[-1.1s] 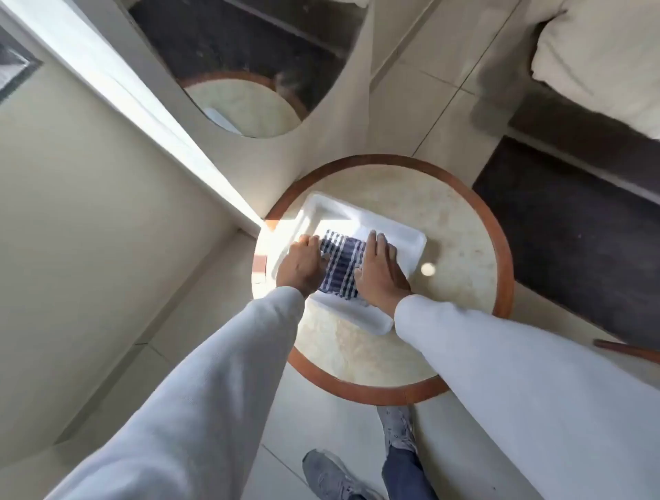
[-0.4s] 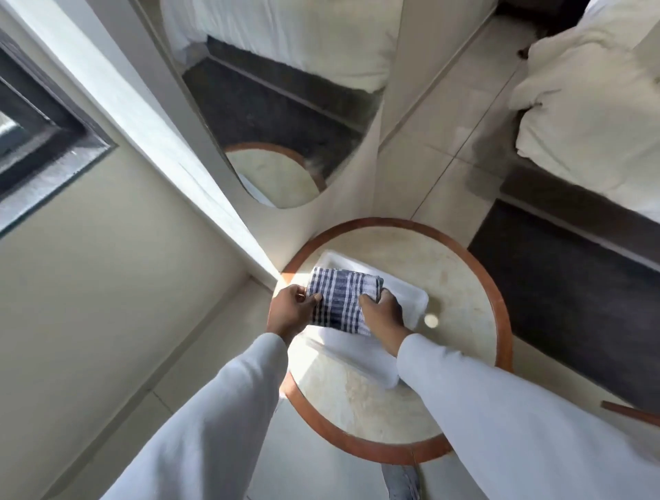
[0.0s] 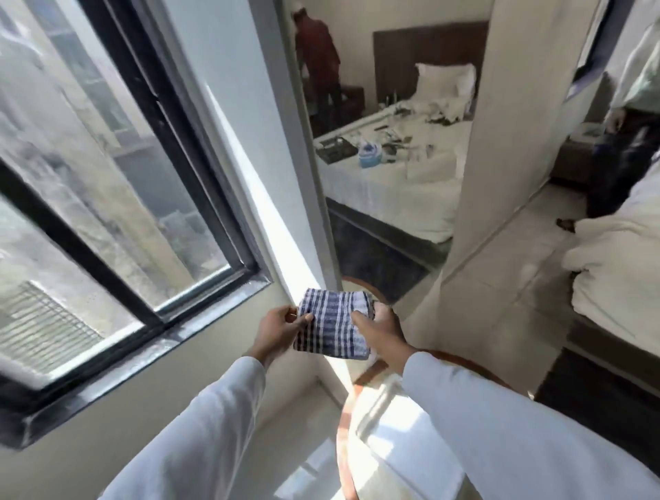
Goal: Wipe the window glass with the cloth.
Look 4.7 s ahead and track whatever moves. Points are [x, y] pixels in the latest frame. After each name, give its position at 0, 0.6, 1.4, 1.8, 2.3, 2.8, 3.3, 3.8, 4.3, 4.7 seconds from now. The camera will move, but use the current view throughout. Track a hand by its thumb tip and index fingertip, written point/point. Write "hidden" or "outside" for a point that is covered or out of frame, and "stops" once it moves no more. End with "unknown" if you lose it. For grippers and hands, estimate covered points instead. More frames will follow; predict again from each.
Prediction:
blue and white checkered cloth: [334, 324] outside outside outside outside outside outside [24, 11] outside outside
left hand: [311, 318]/[304, 326] outside outside outside outside outside outside outside outside outside
right hand: [351, 316]/[352, 317] outside outside outside outside outside outside outside outside outside

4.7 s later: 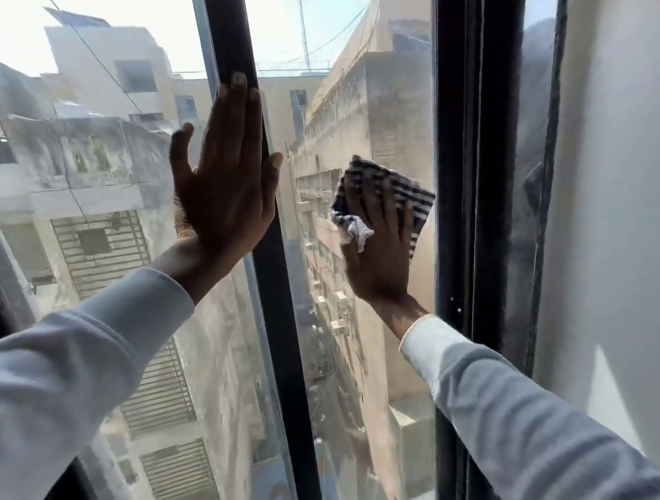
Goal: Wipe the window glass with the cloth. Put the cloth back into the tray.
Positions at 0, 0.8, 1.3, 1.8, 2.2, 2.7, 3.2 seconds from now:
blue and white checkered cloth: [383, 204] [350, 228] [380, 241] [365, 214] [593, 448] hidden outside
left hand: [266, 145]/[240, 82] [267, 147]/[241, 84] [266, 152]/[244, 88] [283, 119]/[345, 188] [480, 333]/[487, 377] outside outside
right hand: [349, 224]/[357, 184] [309, 251]/[316, 209] [375, 232]/[350, 242] [422, 144]/[352, 171] outside/[642, 401] unknown

